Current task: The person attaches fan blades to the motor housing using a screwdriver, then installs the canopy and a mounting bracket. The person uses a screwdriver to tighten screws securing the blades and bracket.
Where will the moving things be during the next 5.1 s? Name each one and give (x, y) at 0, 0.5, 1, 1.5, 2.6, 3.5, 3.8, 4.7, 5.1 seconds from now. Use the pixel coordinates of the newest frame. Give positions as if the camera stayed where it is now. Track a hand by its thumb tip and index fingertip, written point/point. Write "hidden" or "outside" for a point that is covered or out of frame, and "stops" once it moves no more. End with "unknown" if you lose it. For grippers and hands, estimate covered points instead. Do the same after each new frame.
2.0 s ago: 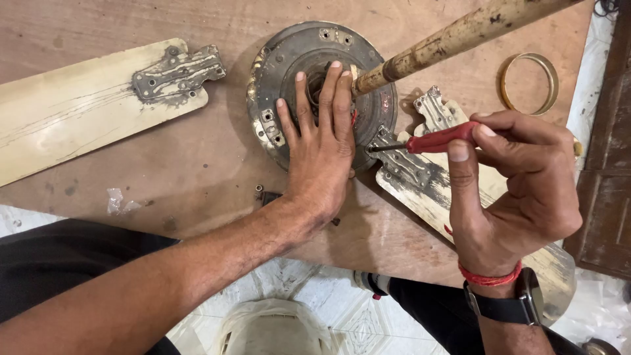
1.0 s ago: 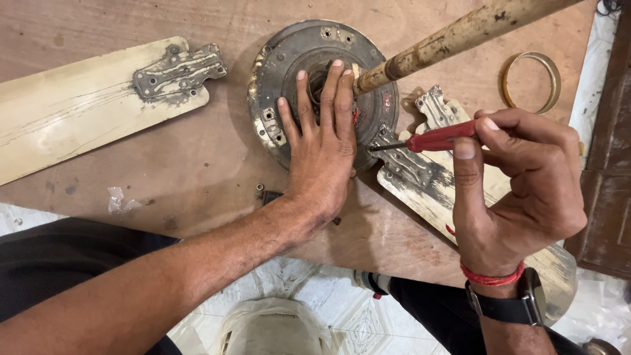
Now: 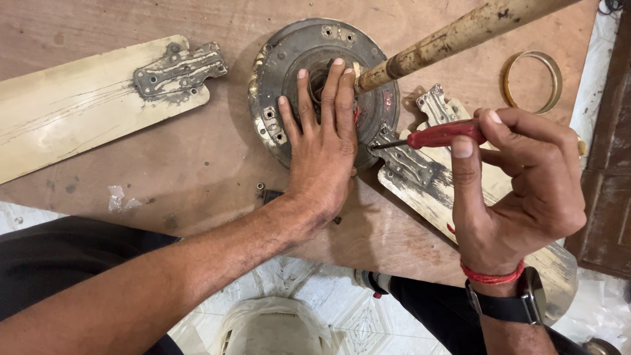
right hand: (465, 130)/(483, 123) (466, 134)/(490, 129) (470, 129)/(495, 118) (477, 127)/(505, 116) (472, 129)/(503, 133) (474, 129)/(499, 139) (475, 126)/(501, 131) stops

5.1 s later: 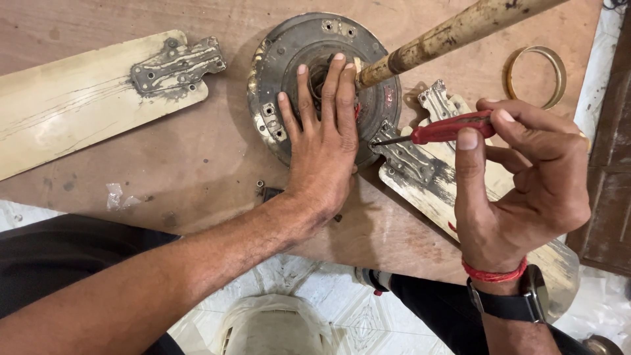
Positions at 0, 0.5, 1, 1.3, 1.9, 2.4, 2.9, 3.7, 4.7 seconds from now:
red-handled screwdriver: (429, 134) (428, 136) (427, 142) (442, 158) (472, 219) (432, 275) (412, 284) (418, 245) (425, 252)
cream fan blade with metal bracket: (69, 106) (69, 106) (69, 106) (69, 106) (69, 106) (69, 106) (69, 106) (53, 88) outside
left hand: (316, 146)/(347, 66) (318, 147)/(346, 67) (325, 150)/(345, 71) (330, 160)/(353, 72) (349, 193)/(323, 76) (302, 225)/(261, 138) (263, 224)/(211, 143) (201, 116)/(174, 28) (133, 80)/outside
right hand: (469, 126)/(500, 130) (458, 127)/(503, 116) (445, 138)/(481, 129) (447, 151)/(484, 140) (504, 211)/(536, 184) (439, 268)/(463, 243) (415, 280)/(442, 261) (424, 244)/(451, 209) (428, 248)/(451, 210)

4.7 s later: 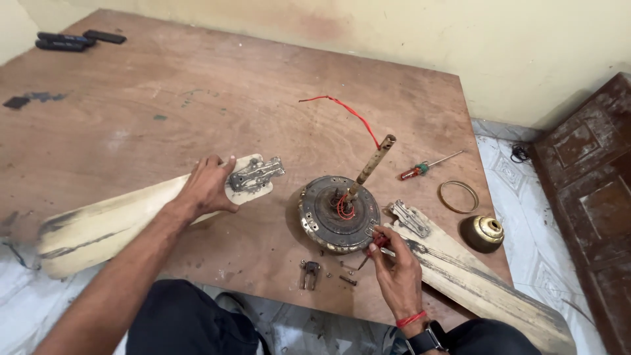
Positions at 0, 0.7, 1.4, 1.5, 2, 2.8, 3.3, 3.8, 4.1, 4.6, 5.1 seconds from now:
red-handled screwdriver: (372, 249) (383, 258) (362, 241) (352, 244) (347, 236) (337, 233) (328, 256) (326, 261) (327, 245) (324, 212) (317, 208)
cream fan blade with metal bracket: (158, 212) (153, 234) (173, 252) (176, 253) (186, 257) (190, 252) (183, 257) (183, 259) (182, 262) (174, 264) (173, 270)
small dark screw: hidden hidden hidden hidden (334, 282) (334, 282) (334, 282) (327, 284) (324, 267) (317, 223) (312, 219)
left hand: (235, 210)/(233, 157) (251, 251)/(261, 190) (250, 258)/(259, 203) (246, 258)/(255, 205) (252, 259)/(257, 208) (272, 257)/(270, 200) (271, 259)/(272, 200) stops
right hand: (372, 247)/(374, 227) (377, 261)/(379, 240) (349, 239)/(361, 240) (339, 249)/(354, 244) (336, 246)/(348, 235) (327, 237)/(339, 231) (326, 263)/(322, 256) (323, 270)/(322, 263) (319, 253)/(320, 246) (311, 213)/(309, 208) (305, 208)/(302, 202)

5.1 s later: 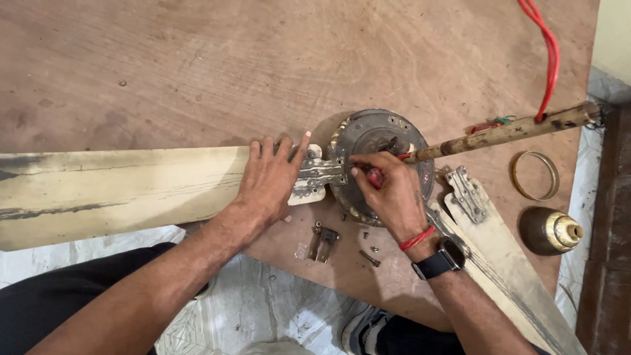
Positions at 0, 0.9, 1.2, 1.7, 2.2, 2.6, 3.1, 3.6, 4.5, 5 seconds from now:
red-handled screwdriver: (374, 177) (372, 179) (370, 180) (369, 183) (368, 184) (368, 185) (366, 186) (366, 184) (397, 160) (391, 163)
small dark screw: (350, 165) (348, 174) stops
left hand: (285, 219)/(305, 134) (282, 212)/(305, 132) (285, 212)/(305, 134) (278, 200)/(307, 134) (275, 197)/(307, 137) (274, 194)/(306, 135) stops
right hand: (355, 170)/(353, 158) (354, 179)/(351, 166) (352, 181)/(350, 168) (352, 183)/(349, 172) (351, 185)/(348, 173) (350, 185)/(348, 174) (350, 184)/(347, 173) (343, 182)/(350, 175) (392, 152)/(420, 139) (384, 157)/(413, 146)

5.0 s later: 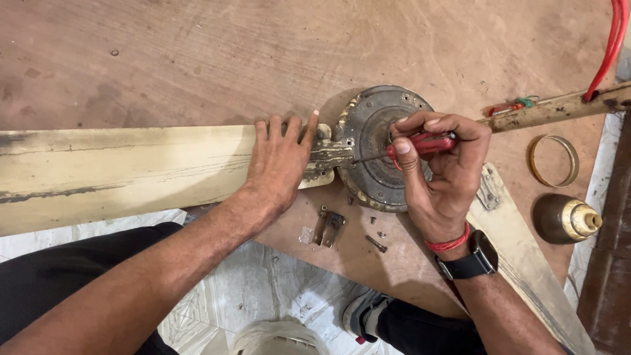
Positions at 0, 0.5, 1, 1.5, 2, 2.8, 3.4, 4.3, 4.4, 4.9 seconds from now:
red-handled screwdriver: (406, 149) (404, 150) (395, 143) (398, 140) (397, 141) (390, 143) (394, 137) (392, 138) (392, 138) (386, 137)
right hand: (399, 142)/(433, 131) (391, 146)/(429, 132) (394, 146)/(422, 100) (398, 138)/(441, 121) (398, 140)/(441, 123) (392, 145)/(432, 125) (398, 137)/(441, 112) (398, 138)/(438, 113) (398, 138)/(438, 113) (402, 139)/(428, 111)

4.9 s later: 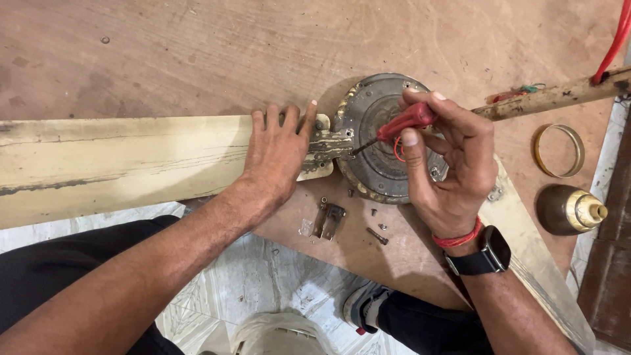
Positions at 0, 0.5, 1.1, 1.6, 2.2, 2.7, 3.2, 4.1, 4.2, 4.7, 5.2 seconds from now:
right hand: (408, 132)/(437, 103) (408, 134)/(443, 111) (407, 136)/(435, 116) (411, 134)/(431, 118) (411, 129)/(437, 115) (414, 133)/(443, 120) (415, 132)/(448, 128) (415, 133)/(449, 127) (416, 135)/(448, 128) (412, 141)/(437, 127) (410, 141)/(438, 129)

